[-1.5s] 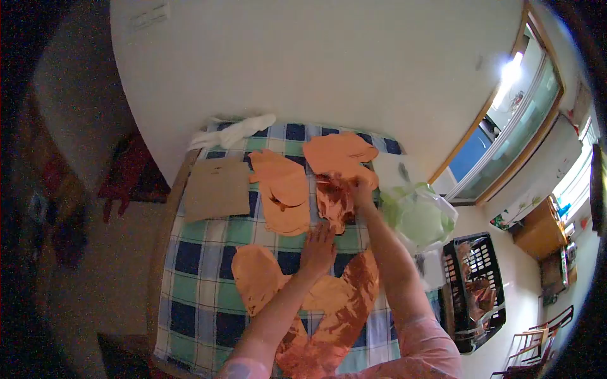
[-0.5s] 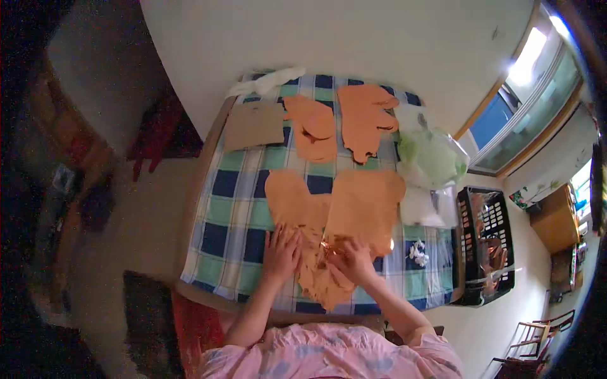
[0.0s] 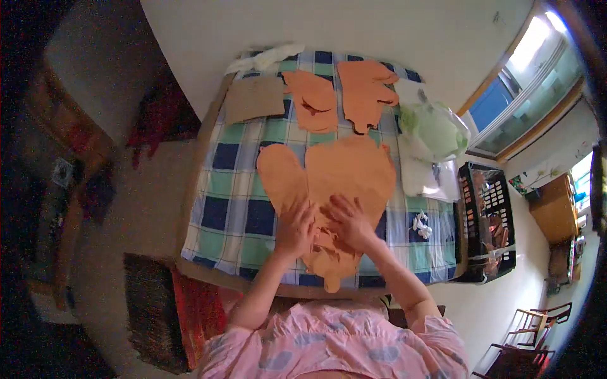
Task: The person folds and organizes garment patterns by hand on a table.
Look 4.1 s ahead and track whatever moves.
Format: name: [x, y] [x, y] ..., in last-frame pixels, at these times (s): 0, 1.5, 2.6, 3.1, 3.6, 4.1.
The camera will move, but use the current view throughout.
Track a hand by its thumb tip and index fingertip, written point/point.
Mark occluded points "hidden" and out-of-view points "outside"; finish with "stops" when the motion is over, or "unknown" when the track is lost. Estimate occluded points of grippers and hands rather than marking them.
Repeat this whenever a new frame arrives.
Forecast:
lobed copper foil piece: [346, 199] [335, 212] stops
long curved copper foil piece: [313, 102] [313, 103] [313, 102] [316, 97] [333, 38] [383, 12]
left hand: [315, 223]/[314, 205] [311, 121]/[309, 118] [313, 115]/[309, 114] [315, 128]/[318, 118] [317, 120]/[320, 113] [321, 118]/[322, 103]
right hand: [330, 230]/[325, 208] [325, 119]/[324, 118] [322, 114]/[323, 113] [339, 79]/[336, 79] outside outside

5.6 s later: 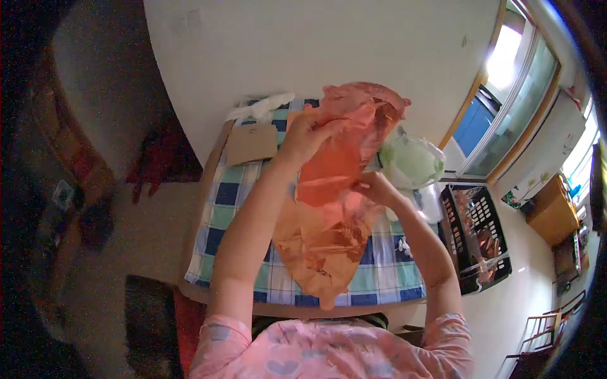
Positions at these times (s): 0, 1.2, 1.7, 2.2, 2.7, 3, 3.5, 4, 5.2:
long curved copper foil piece: [341, 156] [332, 230] [334, 230] [335, 231] [332, 232] [336, 231] [339, 233] [338, 229] [334, 228]
left hand: [338, 125]/[339, 126] [318, 270]/[325, 263] [315, 262]/[324, 255] [314, 264]/[323, 262] [305, 251]/[308, 236] [335, 238]/[330, 216] stops
right hand: [352, 190]/[352, 184] [355, 252]/[353, 239] [355, 252]/[355, 238] [357, 250]/[356, 236] [357, 251]/[355, 236] [357, 252]/[355, 237] [366, 236]/[371, 228] [359, 233]/[358, 229] [349, 252]/[344, 235]

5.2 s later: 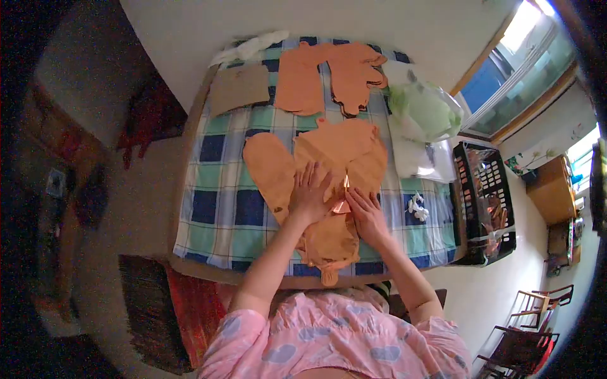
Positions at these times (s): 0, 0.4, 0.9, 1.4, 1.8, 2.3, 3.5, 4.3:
left hand: [337, 198]/[329, 172] [334, 196]/[330, 170] [342, 195]/[344, 177] [340, 200]/[343, 180] [343, 200]/[343, 177] [334, 192]/[334, 171] [339, 201]/[344, 184] [338, 202]/[343, 184]
right hand: [354, 213]/[349, 193] [352, 216]/[346, 201] [357, 215]/[349, 204] [361, 231]/[353, 217] [347, 223]/[349, 202] [348, 222]/[350, 200] [372, 149]/[376, 138] [368, 118]/[366, 120]

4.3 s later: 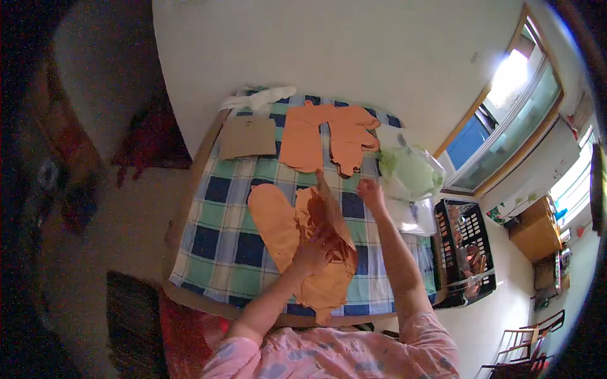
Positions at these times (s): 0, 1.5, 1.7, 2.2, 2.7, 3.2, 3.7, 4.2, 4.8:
V-shaped copper foil piece: [275, 226] [275, 226] [275, 226] [275, 226] [275, 226] [275, 226] [275, 226] [333, 258] [320, 260]
long curved copper foil piece: [324, 227] [321, 216] [321, 217] [319, 215] [318, 210] [318, 213] [317, 211] [316, 204] hidden
left hand: [330, 251]/[336, 236] [331, 250]/[336, 235] [332, 250]/[335, 235] [332, 250]/[336, 236] [336, 226]/[339, 214] [331, 199]/[329, 188] [328, 223]/[328, 208] [328, 224]/[328, 208] [332, 221]/[331, 203]
right hand: [361, 180]/[359, 180] [342, 226]/[339, 212] [341, 227]/[339, 214] [338, 229]/[338, 214] [337, 230]/[338, 214] [337, 232]/[338, 215] [338, 229]/[338, 214] [368, 231]/[378, 219] [358, 229]/[358, 220]

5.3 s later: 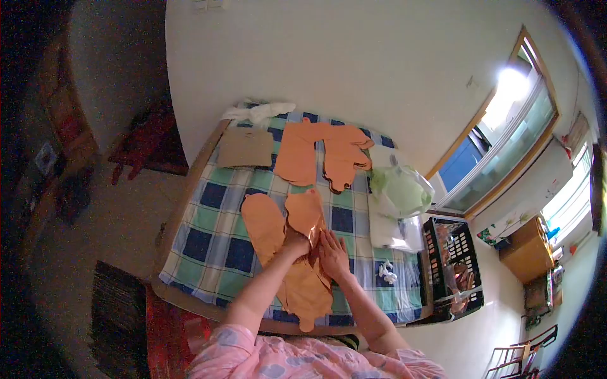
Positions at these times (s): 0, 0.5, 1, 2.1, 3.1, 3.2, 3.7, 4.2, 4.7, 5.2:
V-shaped copper foil piece: [305, 270] [304, 274] [300, 270] [297, 266] [297, 268] [298, 268] [298, 267] [300, 266] [297, 266] [292, 259]
left hand: [312, 227]/[312, 217] [314, 251]/[312, 237] [317, 254]/[316, 238] [315, 254]/[316, 238] [316, 255]/[316, 240] [316, 255]/[316, 240] [316, 255]/[316, 240] [316, 255]/[316, 239] [315, 252]/[314, 236] [251, 237]/[246, 233]
right hand: [322, 248]/[323, 232] [322, 248]/[323, 233] [324, 240]/[324, 223] [333, 326]/[337, 305] [342, 306]/[331, 290] [346, 305]/[333, 292] [342, 302]/[330, 287] [336, 274]/[330, 258] [321, 245]/[324, 229] [320, 246]/[322, 231]

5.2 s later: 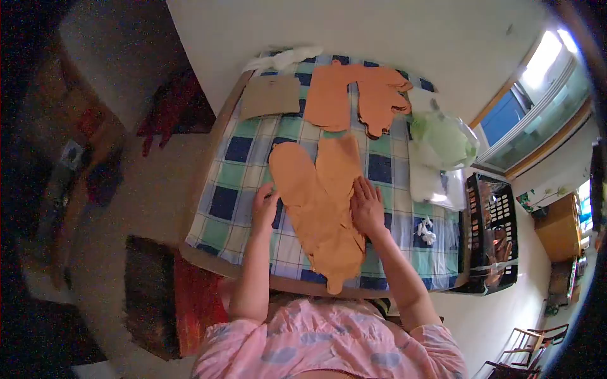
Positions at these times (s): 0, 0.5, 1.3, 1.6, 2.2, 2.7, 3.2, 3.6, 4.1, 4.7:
V-shaped copper foil piece: [322, 213] [324, 217] [324, 217] [323, 215] [325, 215] [326, 216] [337, 215] [331, 209] [329, 216] [331, 217]
left hand: [278, 190]/[273, 186] [318, 222]/[313, 210] [328, 199]/[326, 196] [280, 181]/[280, 181] [312, 237]/[308, 235] [292, 218]/[290, 212] [328, 207]/[324, 193] [330, 232]/[324, 212] [327, 244]/[323, 232] [326, 212]/[321, 200]

